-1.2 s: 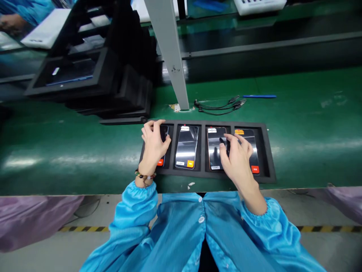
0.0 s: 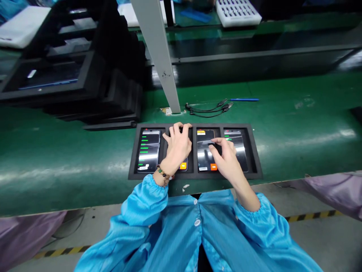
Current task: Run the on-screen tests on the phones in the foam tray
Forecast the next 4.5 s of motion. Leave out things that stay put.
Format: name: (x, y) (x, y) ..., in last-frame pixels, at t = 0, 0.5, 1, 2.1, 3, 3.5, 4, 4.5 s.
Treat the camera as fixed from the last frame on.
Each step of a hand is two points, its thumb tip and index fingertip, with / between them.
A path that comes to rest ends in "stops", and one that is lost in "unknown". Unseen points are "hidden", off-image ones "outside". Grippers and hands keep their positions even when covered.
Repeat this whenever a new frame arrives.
left hand: (185, 140)/(190, 128) (159, 138)/(151, 126) (187, 139)/(186, 123) (137, 150)/(137, 143) (141, 150)/(145, 147) (168, 151)/(174, 146) (155, 146)/(158, 136) (139, 149)/(140, 140)
right hand: (211, 146)/(212, 143) (239, 148)/(239, 140) (252, 153)/(251, 145) (250, 152)/(241, 143) (247, 152)/(239, 146) (217, 151)/(207, 142) (247, 150)/(237, 141) (245, 157)/(236, 148)

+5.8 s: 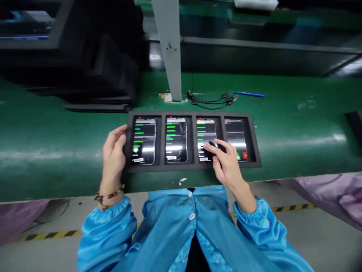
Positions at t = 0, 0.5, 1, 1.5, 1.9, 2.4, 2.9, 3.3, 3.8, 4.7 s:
black foam tray with four phones: (192, 141) (192, 141) (192, 141) (192, 141) (192, 141) (192, 141) (192, 139) (192, 139) (187, 151) (188, 150)
left hand: (124, 135)/(126, 127) (130, 144)/(126, 128) (139, 142)/(126, 125) (136, 148)/(126, 127) (132, 144)/(126, 127) (131, 141)/(127, 127) (138, 129)/(132, 118) (141, 131)/(135, 117) (128, 146)/(126, 131) (122, 143)/(123, 134)
right hand: (213, 157)/(202, 146) (187, 161)/(174, 153) (216, 153)/(207, 141) (222, 154)/(213, 143) (219, 155)/(210, 145) (238, 149)/(232, 138) (252, 135)/(254, 124) (247, 136)/(253, 122) (247, 157)/(245, 142) (221, 163)/(212, 154)

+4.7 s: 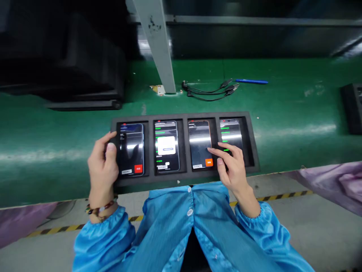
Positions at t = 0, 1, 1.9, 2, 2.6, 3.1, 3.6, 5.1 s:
left hand: (113, 144)/(114, 134) (131, 149)/(120, 132) (130, 149)/(122, 132) (130, 150)/(122, 132) (127, 149)/(123, 135) (122, 148)/(129, 141) (147, 155)/(156, 148) (108, 144)/(119, 132)
right hand: (221, 160)/(210, 151) (221, 159)/(212, 149) (217, 159)/(208, 151) (217, 160)/(207, 152) (220, 158)/(211, 149) (216, 156)/(208, 147) (231, 157)/(223, 147) (220, 160)/(209, 149)

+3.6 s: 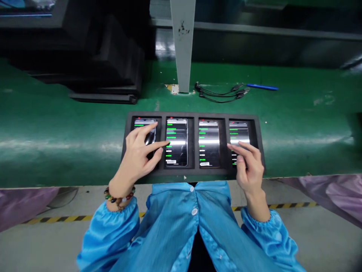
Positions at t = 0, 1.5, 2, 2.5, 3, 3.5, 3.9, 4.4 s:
left hand: (159, 148)/(167, 142) (126, 134)/(135, 125) (126, 142)/(127, 130) (137, 153)/(129, 131) (134, 134)/(133, 123) (135, 133)/(135, 123) (135, 134)/(134, 124) (132, 138)/(130, 124)
right hand: (239, 157)/(232, 146) (228, 159)/(218, 147) (192, 163)/(178, 152) (227, 154)/(218, 143) (255, 146)/(248, 134) (252, 155)/(243, 149) (243, 156)/(234, 148) (190, 162)/(178, 153)

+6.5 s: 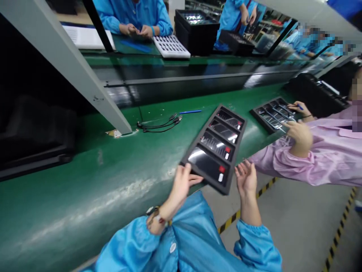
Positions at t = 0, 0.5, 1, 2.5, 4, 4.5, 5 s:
black foam tray with four phones: (218, 146) (226, 134) (234, 121) stops
black notched foam tray: outside outside outside (151, 177) stops
dark blue smartphone: hidden hidden hidden (85, 203) (88, 192) (88, 200) (85, 211)
smartphone with white label: hidden hidden hidden (135, 181) (134, 181) (134, 181) (129, 185)
light blue smartphone: outside outside outside (191, 157) (192, 157) (189, 165) (191, 167)
left hand: (193, 165)/(191, 171) (194, 181)/(197, 179) outside unknown

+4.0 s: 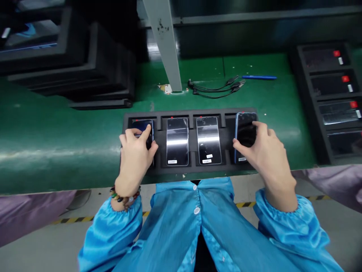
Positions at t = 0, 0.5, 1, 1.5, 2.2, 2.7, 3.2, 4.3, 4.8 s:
dark blue smartphone: (141, 136) (142, 143) (140, 151) (140, 151) (141, 146) (138, 148) (142, 140) stops
smartphone with white label: (177, 141) (177, 141) (172, 143) (173, 148) (173, 153) stops
light blue smartphone: (245, 138) (238, 146) (241, 148) (239, 146) (240, 148) stops
short black cable: (215, 97) (215, 97) (215, 97) (215, 97) (215, 97) (213, 90) (311, 172) (253, 177) (259, 181)
short black cable: (214, 89) (214, 89) (214, 89) (214, 89) (214, 89) (214, 89) (214, 89) (214, 89) (223, 79)
left hand: (153, 141)/(150, 126) (158, 144)/(155, 130) (183, 142)/(183, 128) (184, 144)/(183, 130) (152, 144)/(150, 134) (160, 142)/(152, 130) (234, 136)/(229, 132) (242, 116)/(232, 121) (212, 80)/(210, 81)
right hand: (234, 138)/(252, 124) (229, 144)/(243, 132) (262, 80)/(265, 72) (231, 149)/(247, 132) (215, 108)/(216, 102) (202, 91)/(204, 90) (292, 185)/(285, 178) (251, 180)/(250, 175) (269, 163)/(264, 157)

